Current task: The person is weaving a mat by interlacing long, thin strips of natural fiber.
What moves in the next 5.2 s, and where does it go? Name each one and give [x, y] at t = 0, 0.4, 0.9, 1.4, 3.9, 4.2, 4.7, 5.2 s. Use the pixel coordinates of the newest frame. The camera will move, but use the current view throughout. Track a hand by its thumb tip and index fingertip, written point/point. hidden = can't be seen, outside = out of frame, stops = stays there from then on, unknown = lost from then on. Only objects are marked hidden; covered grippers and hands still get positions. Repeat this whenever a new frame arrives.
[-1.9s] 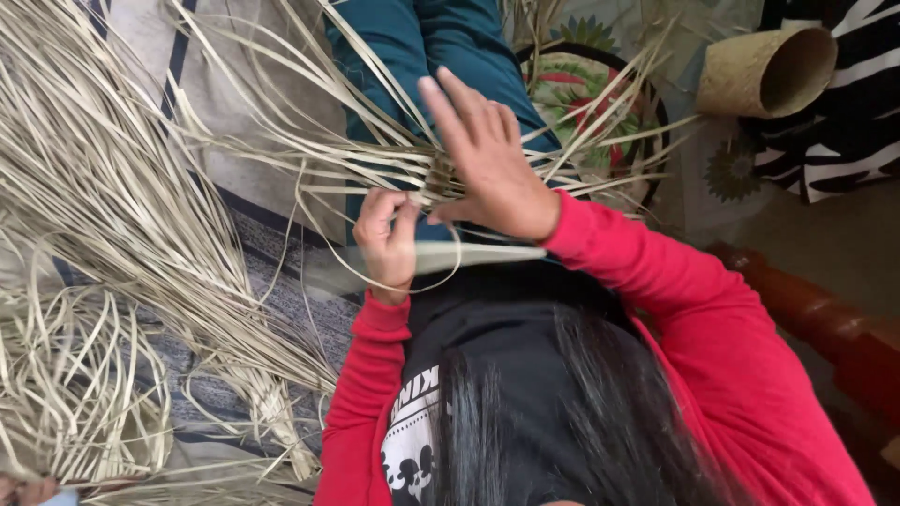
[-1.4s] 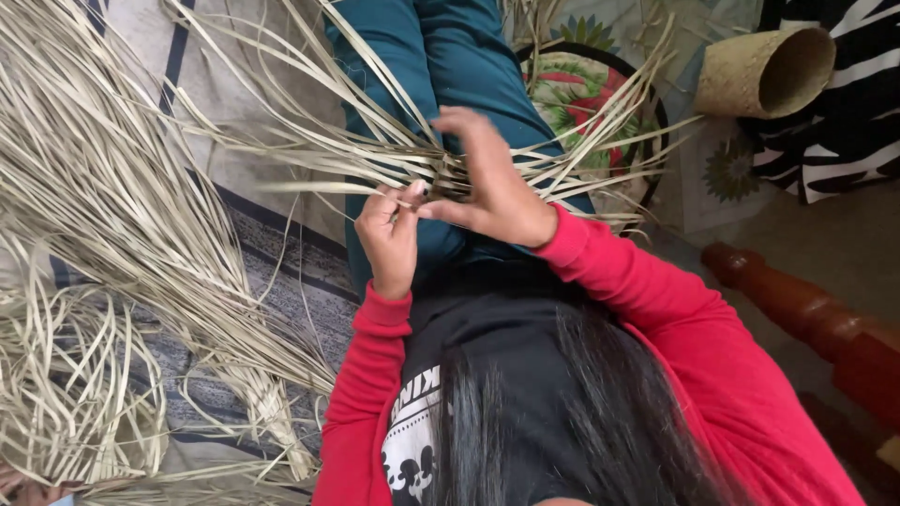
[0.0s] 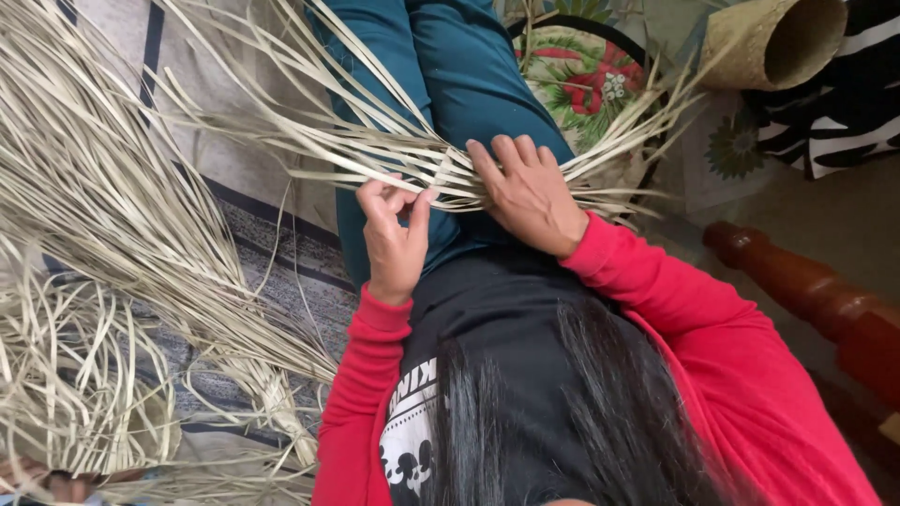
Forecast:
partly woven bunch of fiber strips: [444, 171] [450, 172] [451, 172] [358, 182] [490, 152] [474, 147] [474, 147] [465, 129]
single long fiber strip: hidden hidden hidden hidden outside [462, 82] [474, 136] [471, 143]
left hand: [432, 190]/[399, 178] [463, 183]/[437, 160] [444, 178]/[441, 171] [360, 202]/[351, 213] outside [453, 96]/[454, 83] [460, 176]/[461, 166] [469, 160]/[459, 153]
right hand: [490, 195]/[472, 143] [492, 185]/[475, 149] [499, 200]/[463, 144] [477, 182]/[447, 140] [479, 74]/[465, 32] [469, 108]/[439, 68] [487, 92]/[490, 91] [477, 123]/[470, 119]

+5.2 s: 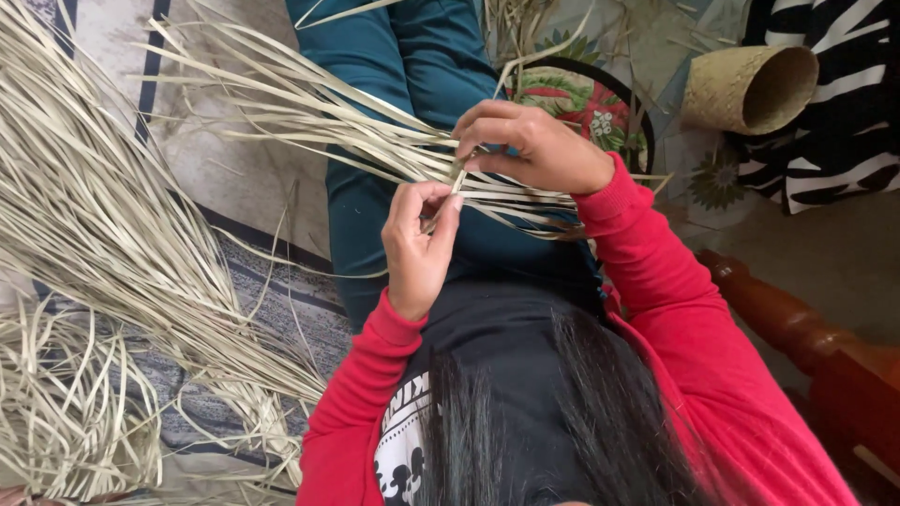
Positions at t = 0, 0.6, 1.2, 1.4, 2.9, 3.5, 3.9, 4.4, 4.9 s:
partly woven bunch of fiber strips: [453, 169] [450, 169] [448, 165] [446, 168] [458, 142] [454, 143] [454, 143] [448, 147] [448, 148]
single long fiber strip: [458, 180] [451, 185] [447, 179] [438, 185] [450, 152] [452, 150] [454, 151] [445, 159] [448, 160]
left hand: [457, 195]/[447, 189] [453, 214]/[439, 191] [456, 191]/[445, 186] [447, 189]/[436, 189] [435, 160]/[442, 168] [440, 154]/[445, 159] [446, 154]/[447, 157] [448, 165]/[445, 162] [451, 166]/[448, 152]
right hand: [465, 162]/[458, 157] [471, 162]/[469, 159] [466, 161]/[464, 155] [466, 161]/[460, 158] [465, 183]/[460, 179] [463, 161]/[472, 165] [456, 165]/[476, 177] [443, 130]/[449, 114] [462, 133]/[460, 136]

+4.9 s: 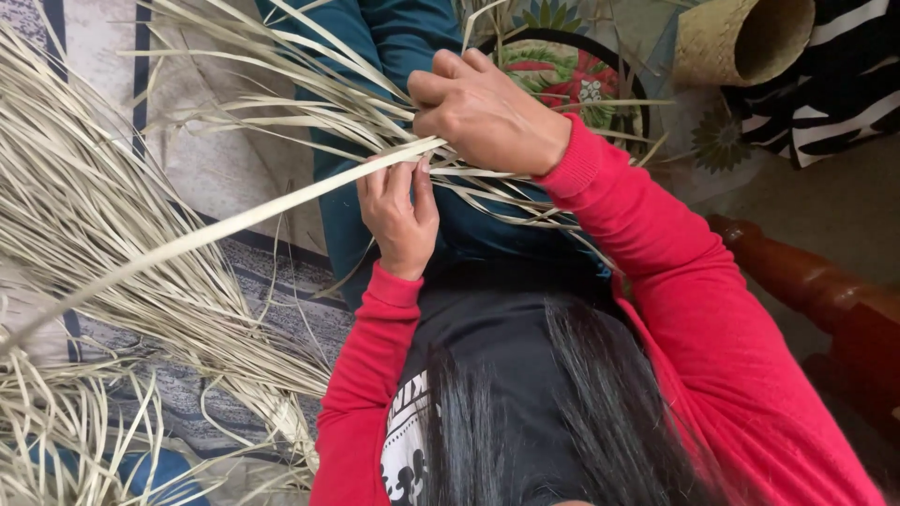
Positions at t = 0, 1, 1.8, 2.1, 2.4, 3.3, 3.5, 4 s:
single long fiber strip: [423, 159] [426, 143] [430, 135] [433, 121] [425, 153] [430, 136] stops
left hand: [427, 165]/[422, 151] [416, 158]/[417, 152] [429, 150]/[420, 158] [421, 151]/[420, 155] [429, 159]/[419, 158] [424, 145]/[426, 142] stops
right hand: [435, 129]/[434, 133] [453, 173]/[444, 161] [429, 164]/[455, 164] [412, 177]/[427, 180] [421, 134]/[426, 123] [459, 172]/[471, 164] [460, 148]/[455, 132] [459, 154]/[458, 143]

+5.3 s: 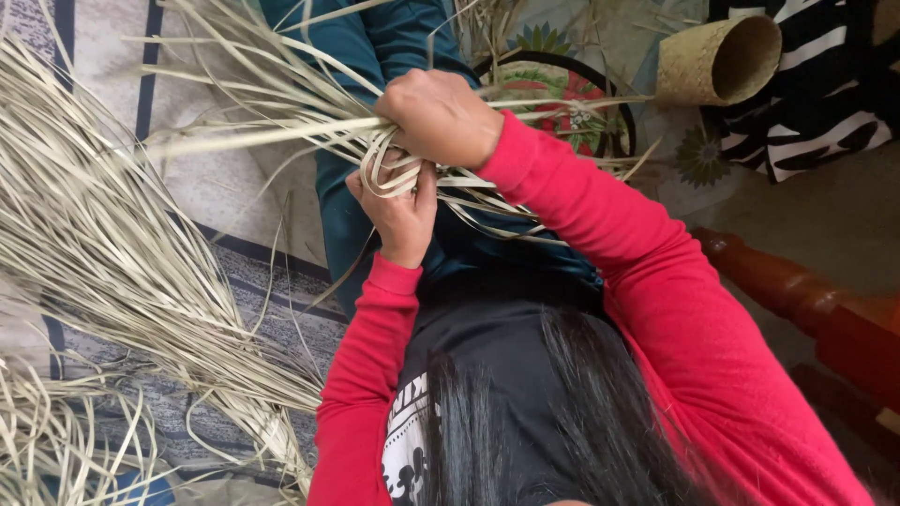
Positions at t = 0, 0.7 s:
left hand: [430, 161]/[424, 151] [421, 161]/[398, 142]
right hand: [401, 129]/[405, 125] [423, 157]/[417, 139]

